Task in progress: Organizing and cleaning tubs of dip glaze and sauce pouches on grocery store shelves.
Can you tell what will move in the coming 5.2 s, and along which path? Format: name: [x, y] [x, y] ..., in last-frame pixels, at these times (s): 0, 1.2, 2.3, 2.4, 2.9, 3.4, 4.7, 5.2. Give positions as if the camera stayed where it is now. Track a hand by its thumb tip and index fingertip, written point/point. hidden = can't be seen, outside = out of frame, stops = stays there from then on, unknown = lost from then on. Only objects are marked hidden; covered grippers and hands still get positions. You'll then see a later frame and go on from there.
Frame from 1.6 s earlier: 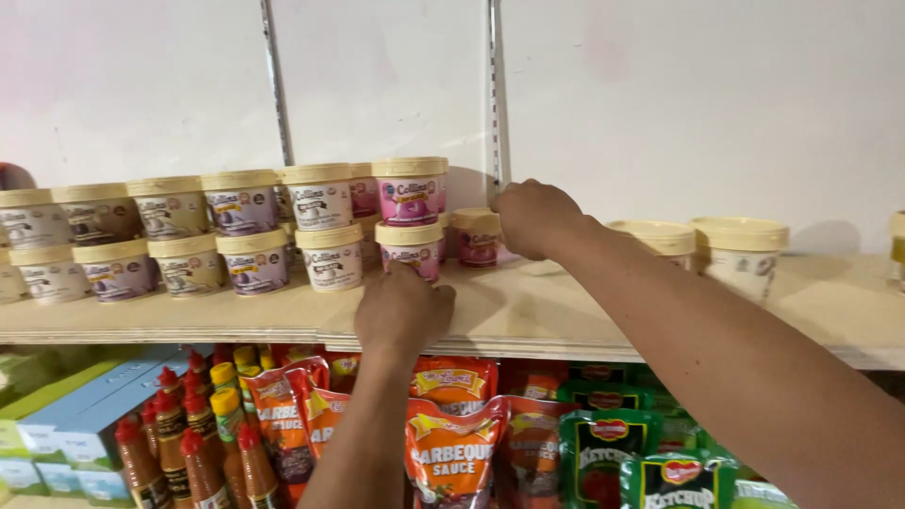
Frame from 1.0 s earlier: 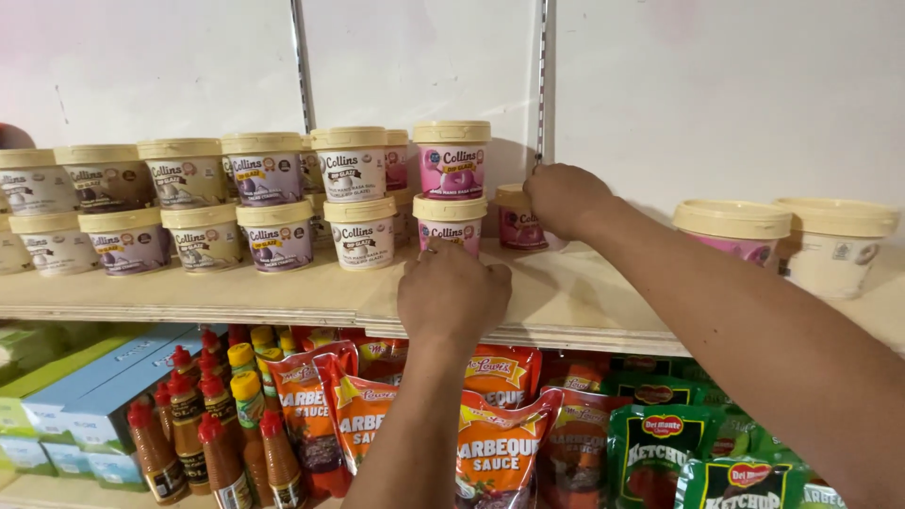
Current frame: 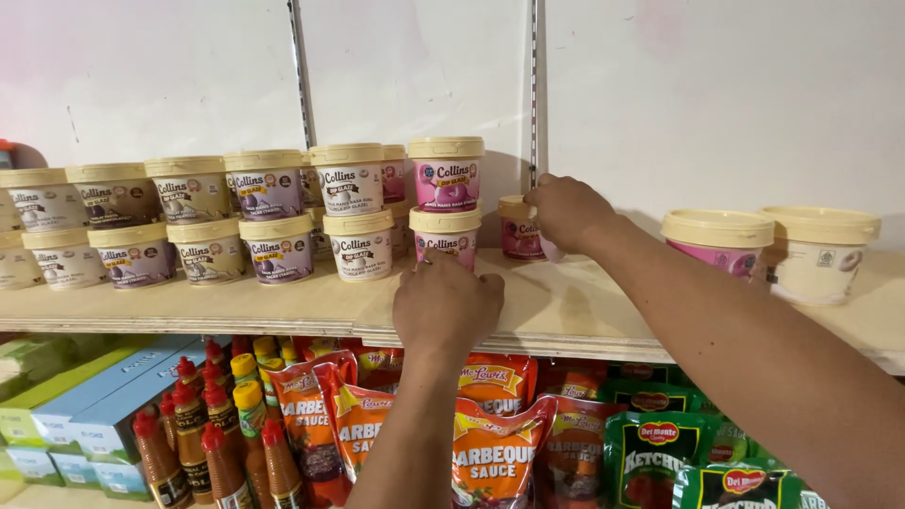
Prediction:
mauve cleaning cloth: [550, 247] [779, 329] [821, 160] [813, 220] outside [744, 174] [591, 195] [558, 192]
pink Collins glaze tub: [714, 246] [655, 250] [676, 297] [658, 286] [640, 273] [697, 292] [549, 176] [527, 173]
left hand: [490, 281]/[442, 274] [812, 366]/[721, 215] [825, 402]/[798, 239] [791, 370]/[743, 215] [772, 346]/[700, 270] [779, 371]/[742, 232] [562, 294]/[504, 289] [558, 292]/[512, 297]
right hand: [548, 217]/[530, 204] [742, 360]/[755, 270] [874, 168]/[809, 158] [843, 262]/[792, 188] [833, 273]/[794, 210] [740, 188]/[706, 239] [562, 158]/[575, 134] [537, 160]/[543, 133]

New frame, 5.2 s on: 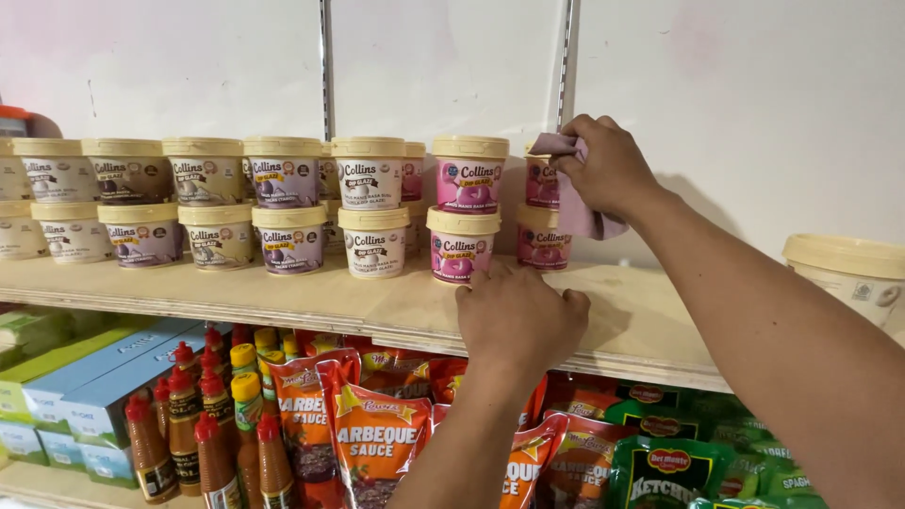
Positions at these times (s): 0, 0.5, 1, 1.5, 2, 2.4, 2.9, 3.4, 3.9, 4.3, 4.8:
mauve cleaning cloth: [575, 198] [578, 201] [595, 212] [594, 214] [827, 201] [800, 235] outside outside outside outside outside
white Collins glaze tub: [846, 277] [846, 277] [846, 277] [846, 277] [846, 277] [824, 295] outside outside outside outside [804, 262]
left hand: [571, 296]/[522, 297] [573, 294]/[518, 288] [573, 296]/[519, 288] [572, 295]/[525, 295] [580, 294]/[539, 279] [617, 283]/[592, 263] outside outside outside outside [900, 275]/[828, 257]
right hand: [558, 164]/[566, 137] [568, 166]/[568, 140] [574, 172]/[572, 141] [586, 170]/[575, 140] [803, 132]/[818, 141] [799, 282]/[822, 251] outside outside outside outside outside

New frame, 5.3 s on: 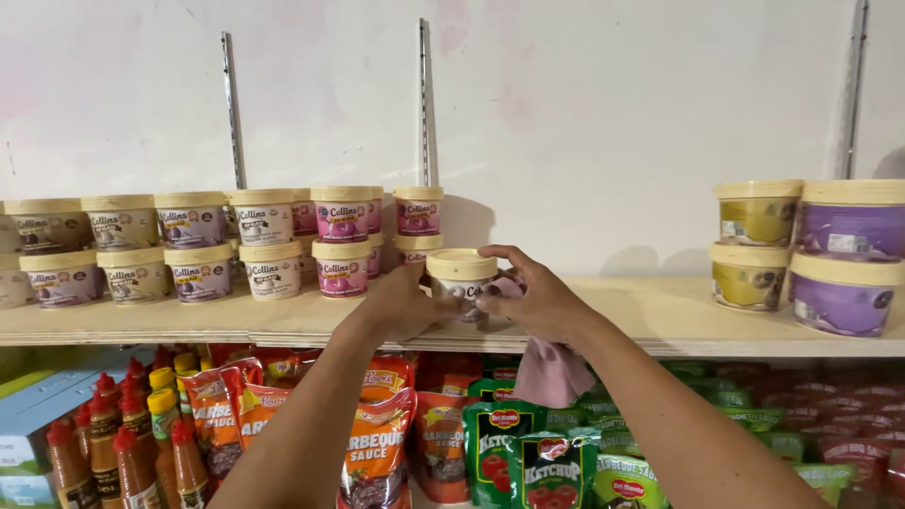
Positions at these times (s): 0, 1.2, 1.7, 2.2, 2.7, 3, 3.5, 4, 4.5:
mauve cleaning cloth: [546, 361] [446, 261] [443, 256] [440, 257] [438, 254] [437, 254] [437, 252] [470, 295] [695, 220]
white Collins glaze tub: [462, 284] [408, 265] [406, 264] [405, 264] [405, 261] [405, 263] [402, 262] [410, 264] [410, 264]
left hand: [463, 311]/[447, 279] [374, 302]/[356, 301] [372, 304]/[354, 307] [372, 305]/[354, 306] [367, 281]/[332, 277] [364, 282]/[330, 280] [366, 284]/[335, 281] [397, 287]/[342, 279] [681, 278]/[657, 285]
right hand: [482, 303]/[479, 257] [421, 266]/[426, 241] [416, 265]/[426, 242] [418, 262]/[422, 240] [419, 259]/[421, 239] [418, 259]/[421, 241] [419, 260]/[428, 236] [464, 303]/[466, 312] [676, 205]/[707, 202]

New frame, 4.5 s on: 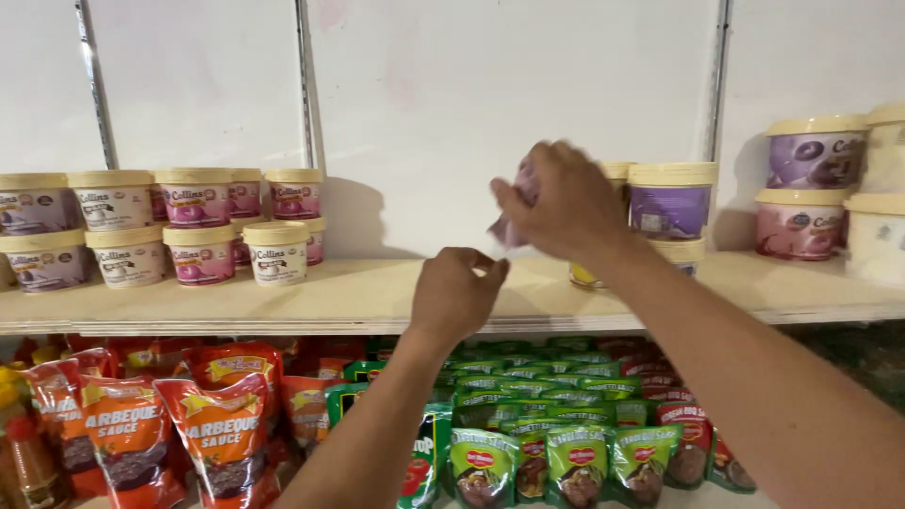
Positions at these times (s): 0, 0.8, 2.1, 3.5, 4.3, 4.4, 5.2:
mauve cleaning cloth: [518, 206] [597, 145] [531, 195] [470, 224] [469, 222] [468, 222] [451, 216]
white Collins glaze tub: [277, 253] [277, 253] [277, 253] [360, 242] [366, 237] [365, 237] [357, 238]
purple Collins glaze tub: [670, 201] [585, 157] [517, 268] [473, 265] [471, 263] [470, 263] [469, 255]
left hand: [505, 263]/[493, 270] [635, 173]/[575, 157] [533, 300]/[515, 239] [362, 237]/[349, 220] [368, 233]/[355, 218] [368, 232]/[355, 217] [485, 274]/[455, 229]
right hand: [496, 192]/[531, 189] [594, 127]/[633, 134] [531, 170]/[526, 185] [441, 253]/[463, 228] [440, 251]/[464, 227] [440, 251]/[466, 225] [457, 224]/[450, 214]

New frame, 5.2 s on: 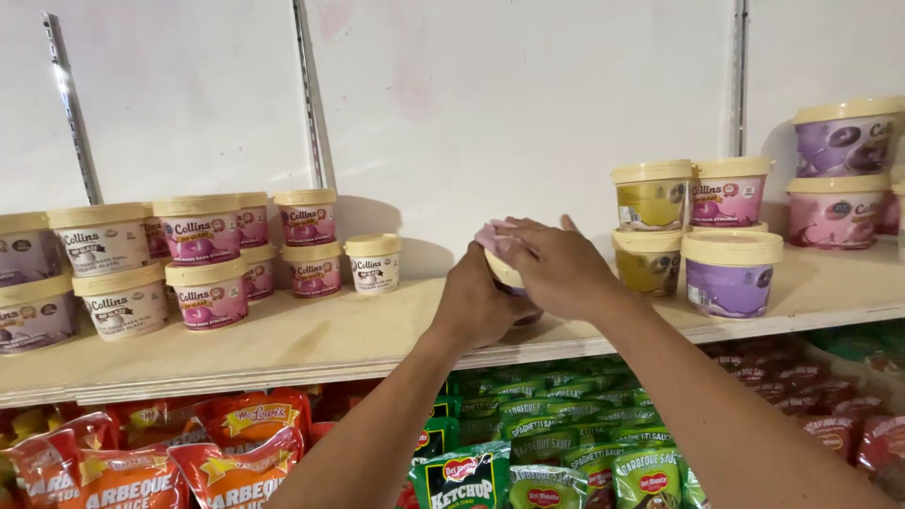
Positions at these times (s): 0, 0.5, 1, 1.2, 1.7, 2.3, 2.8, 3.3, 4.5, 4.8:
mauve cleaning cloth: [496, 238] [488, 278] [496, 212] [501, 248] [472, 297] [442, 329] hidden hidden hidden hidden
purple Collins glaze tub: [512, 277] [488, 249] [566, 308] [511, 294] [383, 287] [273, 300] [267, 293] [277, 287] [283, 286] [287, 286]
left hand: [541, 299]/[497, 251] [545, 283]/[482, 233] [562, 358]/[533, 249] [526, 344]/[476, 231] [414, 302]/[384, 263] [283, 316]/[246, 261] [277, 336]/[254, 309] [274, 328]/[267, 325] [258, 344]/[270, 327] [271, 337]/[272, 323]
right hand: [505, 246]/[493, 235] [501, 237]/[485, 206] [520, 152]/[505, 186] [509, 209]/[478, 207] [504, 286]/[470, 269] [421, 331]/[432, 327] [313, 327]/[311, 296] [327, 318]/[317, 286] [325, 321]/[309, 290] [325, 318]/[309, 289]

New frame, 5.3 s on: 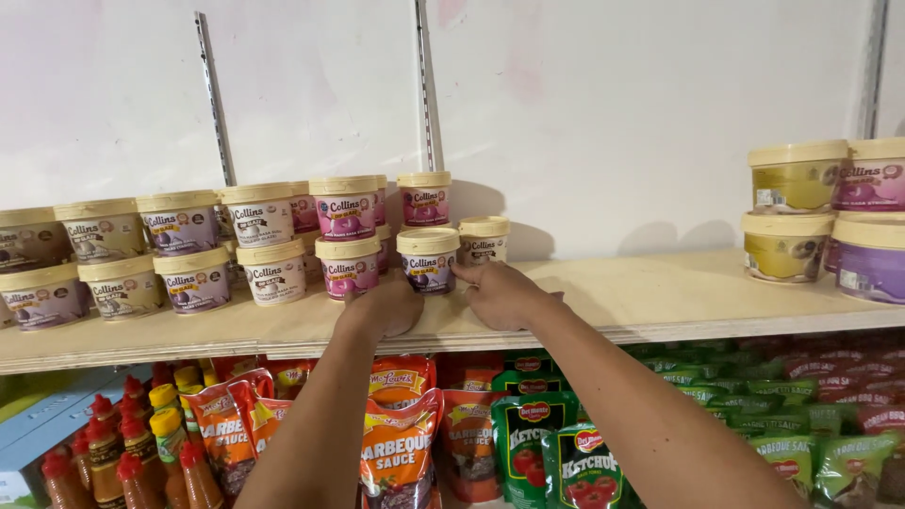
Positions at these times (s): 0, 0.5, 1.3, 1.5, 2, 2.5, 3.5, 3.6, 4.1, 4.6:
mauve cleaning cloth: hidden hidden hidden hidden [712, 133] [612, 257] [478, 296] stops
purple Collins glaze tub: [871, 257] [871, 257] [720, 266] [655, 241] [608, 262] [463, 221] [423, 199] stops
left hand: [412, 296]/[398, 275] [410, 289]/[402, 291] [855, 325]/[735, 239] [799, 273]/[707, 223] [696, 313]/[677, 209] [528, 241]/[472, 207] [439, 206]/[424, 200] [450, 212]/[422, 201] [446, 220]/[404, 194] [440, 220]/[400, 197]
right hand: [469, 293]/[455, 265] [536, 308]/[528, 305] [802, 261]/[795, 232] [901, 138]/[845, 138] [726, 113]/[709, 113] [615, 213]/[587, 203] [483, 284]/[476, 276] stops

